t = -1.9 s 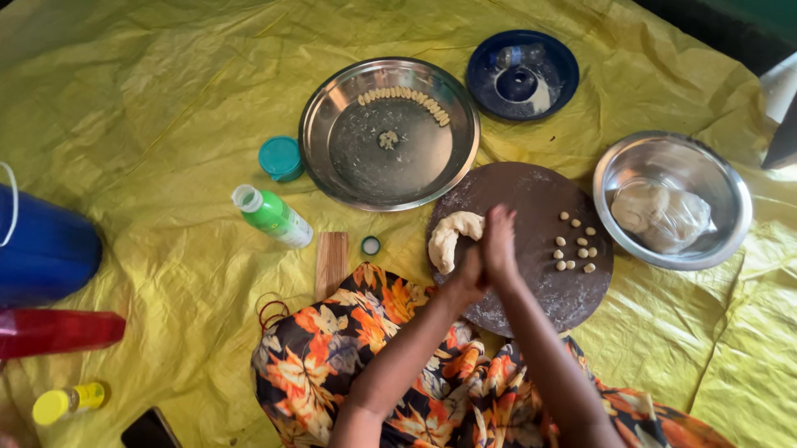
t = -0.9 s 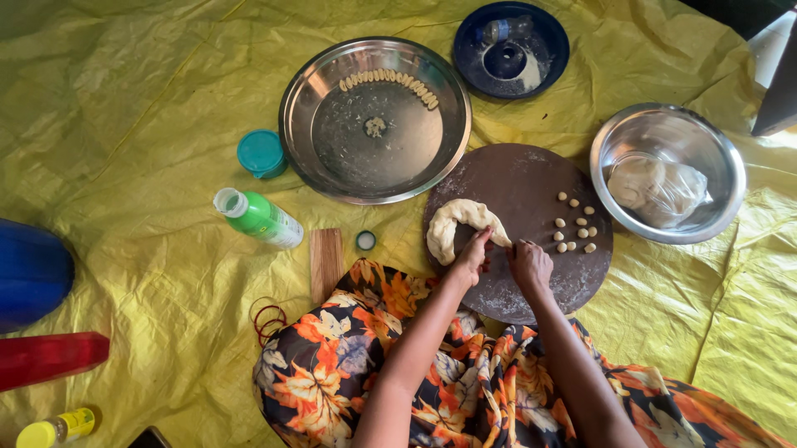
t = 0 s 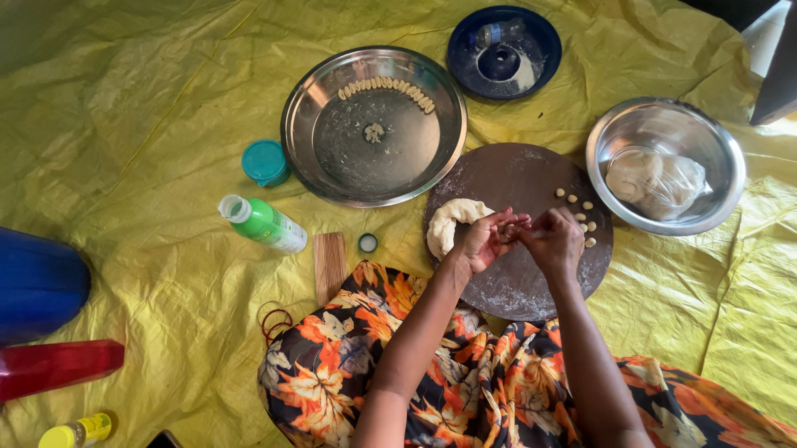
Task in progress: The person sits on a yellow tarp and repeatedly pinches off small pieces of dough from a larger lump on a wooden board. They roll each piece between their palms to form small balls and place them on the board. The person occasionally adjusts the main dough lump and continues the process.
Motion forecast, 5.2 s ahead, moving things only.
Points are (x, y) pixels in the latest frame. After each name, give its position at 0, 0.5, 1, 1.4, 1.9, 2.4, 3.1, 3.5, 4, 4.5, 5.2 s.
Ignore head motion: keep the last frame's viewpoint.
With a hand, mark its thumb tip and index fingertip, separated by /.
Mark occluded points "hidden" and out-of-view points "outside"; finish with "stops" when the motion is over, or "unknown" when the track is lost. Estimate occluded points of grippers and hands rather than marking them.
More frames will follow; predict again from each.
small dough ball: (507, 230) (508, 230) (509, 230) (511, 229) (522, 223) (531, 215) (522, 227) (518, 229) (514, 239) hidden hidden
left hand: (504, 204)/(529, 216) (523, 215)/(542, 219) (490, 231)/(509, 203) (487, 202)/(529, 207) (501, 202)/(519, 195) (501, 208)/(512, 204) (513, 221)/(517, 223) (516, 231)/(519, 228) (505, 230)/(506, 226) (485, 216)/(490, 214) (478, 197)/(478, 188)
right hand: (520, 228)/(539, 228) (548, 206)/(547, 176) (502, 239)/(505, 186) (570, 199)/(573, 185) (527, 229)/(526, 212) (528, 223)/(532, 206) (523, 236)/(522, 221) (524, 233)/(520, 219) (521, 240)/(521, 237) (511, 256)/(504, 230) (477, 252)/(480, 226)

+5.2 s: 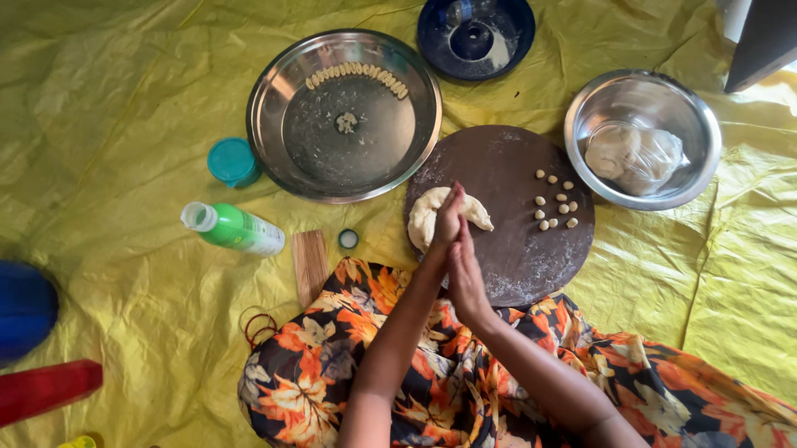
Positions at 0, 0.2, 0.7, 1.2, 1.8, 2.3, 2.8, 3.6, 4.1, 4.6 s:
small dough ball: hidden hidden hidden (493, 212) (533, 234) (569, 253) stops
left hand: (460, 185)/(461, 176) (510, 220)/(521, 220) (403, 183)/(415, 170) (449, 189)/(461, 182) (464, 226)/(474, 199) (455, 243)/(473, 207) (464, 229)/(478, 200) (508, 202)/(531, 195) (468, 203)/(496, 189) (457, 204)/(483, 170)
right hand: (458, 244)/(462, 216) (542, 208)/(515, 210) (443, 248)/(437, 217) (495, 214)/(488, 205) (518, 230)/(532, 215) (481, 229)/(484, 231) (494, 236)/(486, 231) (548, 189)/(537, 179) (476, 193)/(502, 147) (452, 215)/(474, 159)

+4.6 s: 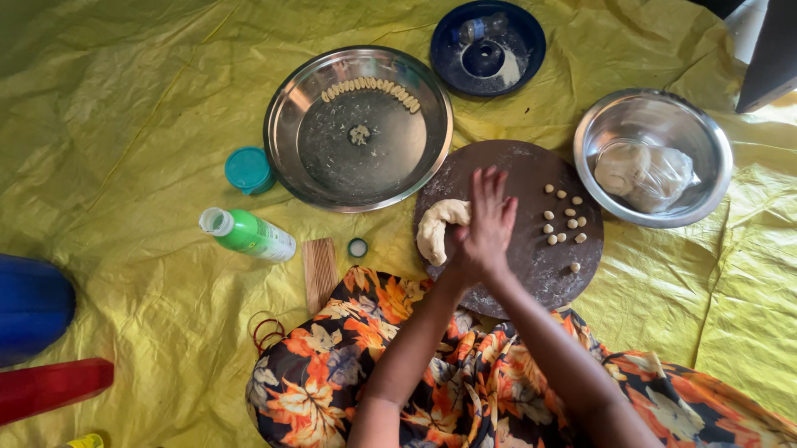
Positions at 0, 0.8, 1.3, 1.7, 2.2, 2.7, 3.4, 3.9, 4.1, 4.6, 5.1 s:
small dough ball: (574, 266) (574, 266) (574, 266) (574, 266) (567, 250) (570, 243) stops
small dough ball: hidden (463, 246) (505, 243) (539, 240) (580, 237) stops
left hand: (464, 218)/(489, 185) (405, 203)/(404, 184) (406, 204)/(409, 190) (413, 203)/(416, 192) (420, 206)/(423, 195) (498, 246)/(482, 223) (437, 207)/(485, 204) (519, 225)/(534, 204) (454, 192)/(470, 163) (508, 229)/(529, 189) (541, 239)/(556, 227)
right hand: (459, 228)/(480, 174) (474, 246)/(464, 235) (561, 235)/(561, 235) (572, 244)/(573, 235) (574, 248)/(581, 250) (486, 240)/(491, 239) (471, 245)/(472, 236) (555, 199)/(549, 187) (484, 238)/(469, 210) (540, 210)/(574, 188) (581, 222)/(610, 175)

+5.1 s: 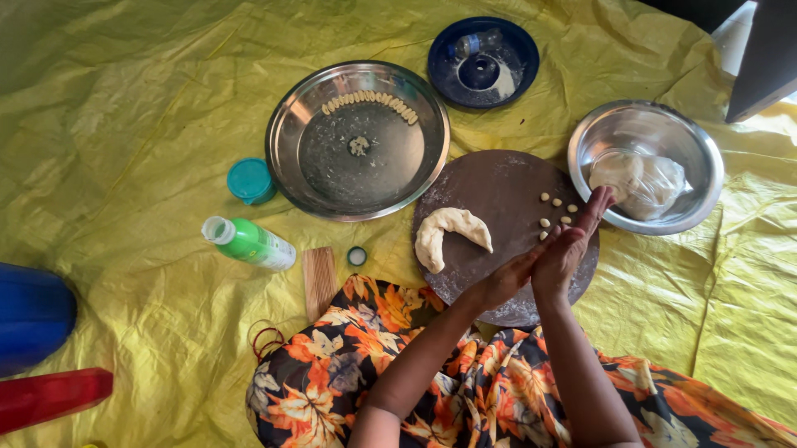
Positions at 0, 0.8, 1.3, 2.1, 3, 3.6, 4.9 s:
small dough ball: hidden (488, 240) (506, 238) hidden (483, 232) (457, 218) hidden
left hand: (537, 249)/(552, 237) (436, 199)/(431, 185) (500, 232)/(503, 230) (462, 210)/(466, 207) (479, 231)/(483, 228) (454, 221)/(464, 211) (516, 235)/(525, 215)
right hand: (575, 231)/(603, 186) (488, 250)/(492, 234) (504, 243)/(507, 230) (516, 234)/(522, 222) (486, 238)/(493, 234) (492, 261)/(486, 234) (528, 243)/(513, 227)

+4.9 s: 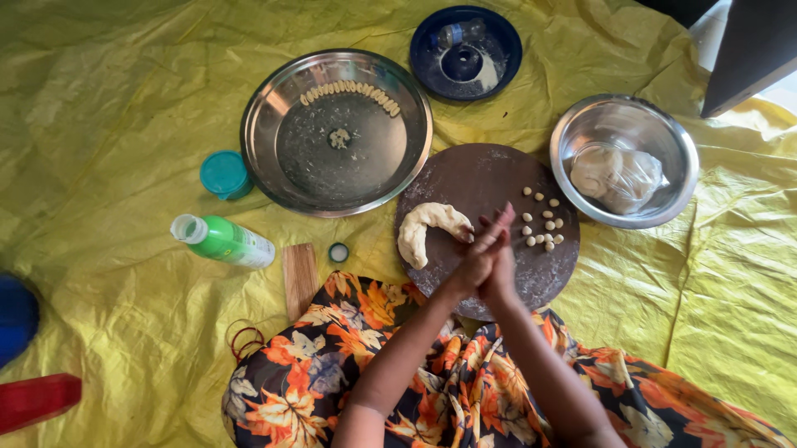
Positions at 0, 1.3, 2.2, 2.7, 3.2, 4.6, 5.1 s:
large curved dough lump: (428, 219) (423, 213) (425, 218) (420, 219) (414, 228) stops
left hand: (502, 228)/(510, 207) (472, 234)/(456, 208) (471, 241)/(452, 215) (458, 221)/(454, 214) (470, 213)/(493, 208) (408, 221)/(457, 185) (429, 218)/(469, 188)
right hand: (513, 235)/(498, 219) (475, 233)/(478, 221) (471, 242)/(477, 244) (473, 261)/(464, 256) (465, 215)/(490, 195) (425, 286)/(445, 210) (419, 281)/(433, 204)

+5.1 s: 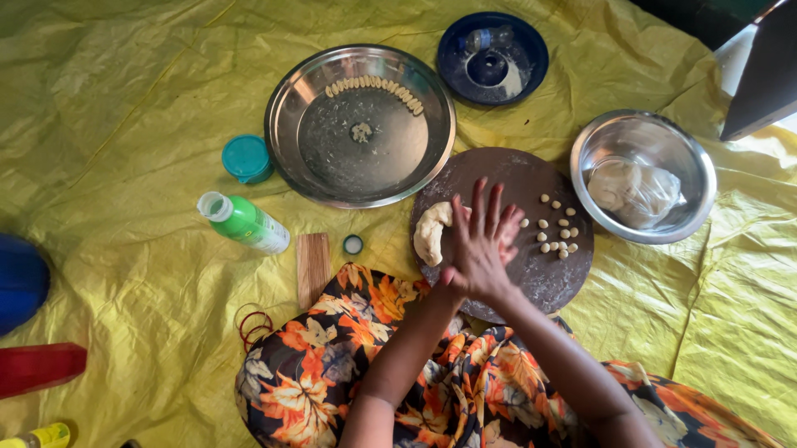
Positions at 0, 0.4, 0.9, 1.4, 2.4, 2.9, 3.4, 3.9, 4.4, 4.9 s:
small dough ball: hidden (487, 229) (481, 240) (504, 238) (532, 227) stops
left hand: (451, 211)/(491, 186) (469, 204)/(493, 200) (470, 216)/(480, 220) (469, 210)/(474, 210) (452, 209)/(454, 203) (473, 255)/(474, 221) (471, 255)/(472, 220) (484, 259)/(479, 222) (485, 218)/(514, 220) (474, 221)/(479, 218)
right hand: (442, 269)/(460, 196) (535, 204)/(549, 183) (487, 246)/(486, 238) (513, 241)/(507, 232) (523, 243)/(527, 232) (480, 249)/(488, 235) (481, 252)/(488, 255) (477, 272)/(482, 284) (466, 242)/(495, 214) (492, 245)/(498, 241)

